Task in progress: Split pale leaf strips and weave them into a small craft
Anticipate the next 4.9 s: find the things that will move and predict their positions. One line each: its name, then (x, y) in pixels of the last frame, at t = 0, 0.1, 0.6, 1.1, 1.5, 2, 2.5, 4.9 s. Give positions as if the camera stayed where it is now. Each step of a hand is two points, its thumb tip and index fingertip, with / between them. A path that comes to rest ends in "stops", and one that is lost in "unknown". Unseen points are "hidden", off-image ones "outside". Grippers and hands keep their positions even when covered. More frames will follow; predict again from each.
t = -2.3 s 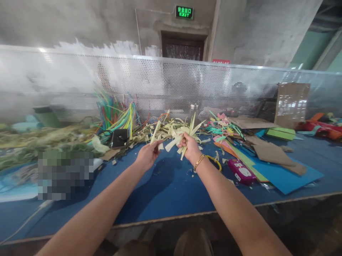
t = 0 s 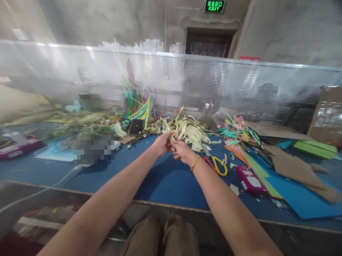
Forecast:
few long pale leaf strips: (170, 133) (166, 133) (164, 146) (187, 160) (191, 159) (213, 151) (213, 150) hidden
left hand: (175, 132)/(174, 135) (171, 132)/(169, 134) (159, 136)/(158, 137) (158, 141)/(159, 144) (167, 174)/(163, 160) (163, 177)/(163, 171) (162, 176)/(162, 171) (157, 118)/(173, 115)
right hand: (169, 141)/(171, 146) (167, 143)/(169, 148) (166, 151)/(167, 157) (196, 174)/(197, 174) (197, 173)/(198, 174) (213, 167)/(206, 170) (213, 165)/(207, 169) unknown

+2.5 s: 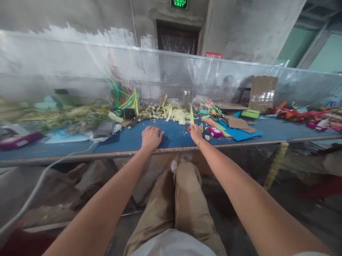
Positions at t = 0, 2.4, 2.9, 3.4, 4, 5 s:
few long pale leaf strips: (191, 116) hidden hidden (158, 117) (156, 123) (157, 122)
left hand: (163, 133)/(161, 133) (159, 91)/(167, 89) (163, 98)/(171, 99) (164, 121)/(165, 122) (161, 125)/(163, 124) (163, 124)/(161, 123)

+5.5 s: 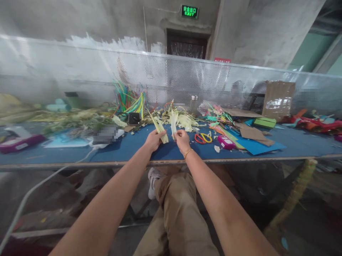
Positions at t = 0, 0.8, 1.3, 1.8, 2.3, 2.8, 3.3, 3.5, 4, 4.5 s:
right hand: (175, 133)/(175, 133) (169, 135)/(169, 139) (172, 134)/(172, 139) (169, 135)/(170, 139) (172, 133)/(171, 136) (171, 133)/(172, 135) (167, 138)/(169, 139) (167, 138)/(169, 139) (167, 139)/(170, 140) (166, 141)/(170, 141)

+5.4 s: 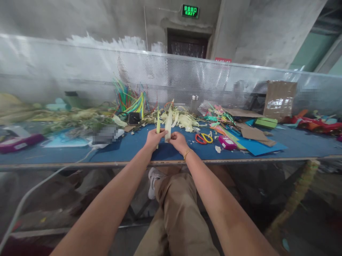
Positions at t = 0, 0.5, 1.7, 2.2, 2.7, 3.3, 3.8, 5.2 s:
left hand: (168, 132)/(166, 132) (161, 126)/(164, 130) (169, 134)/(166, 133) (165, 129)/(162, 131) (168, 134)/(164, 135) (171, 135)/(166, 136) (168, 133)/(163, 134) (168, 134)/(162, 136)

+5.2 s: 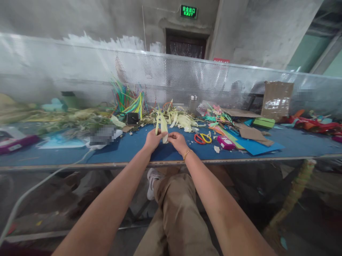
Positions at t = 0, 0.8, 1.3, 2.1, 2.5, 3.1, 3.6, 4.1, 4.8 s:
few long pale leaf strips: (164, 127) (161, 131) (164, 128) (167, 126) (171, 126) stops
left hand: (167, 134)/(161, 136) (163, 130)/(158, 131) (157, 124)/(163, 129) (166, 133)/(163, 134) (162, 134)/(162, 129) (166, 130)/(163, 136) (168, 133)/(164, 136) stops

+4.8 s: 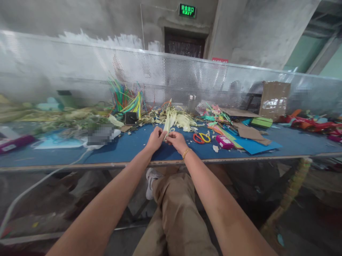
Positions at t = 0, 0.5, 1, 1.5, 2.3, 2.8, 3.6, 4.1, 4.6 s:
few long pale leaf strips: (168, 124) (168, 123) (166, 125) (164, 125) (158, 129) (159, 128) (155, 129) (155, 130) (154, 132)
left hand: (166, 133)/(163, 134) (166, 132)/(162, 134) (167, 132)/(166, 134) (168, 135)/(168, 135) (158, 125)/(155, 123) (157, 123)/(150, 121) (154, 127)/(152, 124) (148, 127)/(146, 125) (129, 119)/(125, 114)

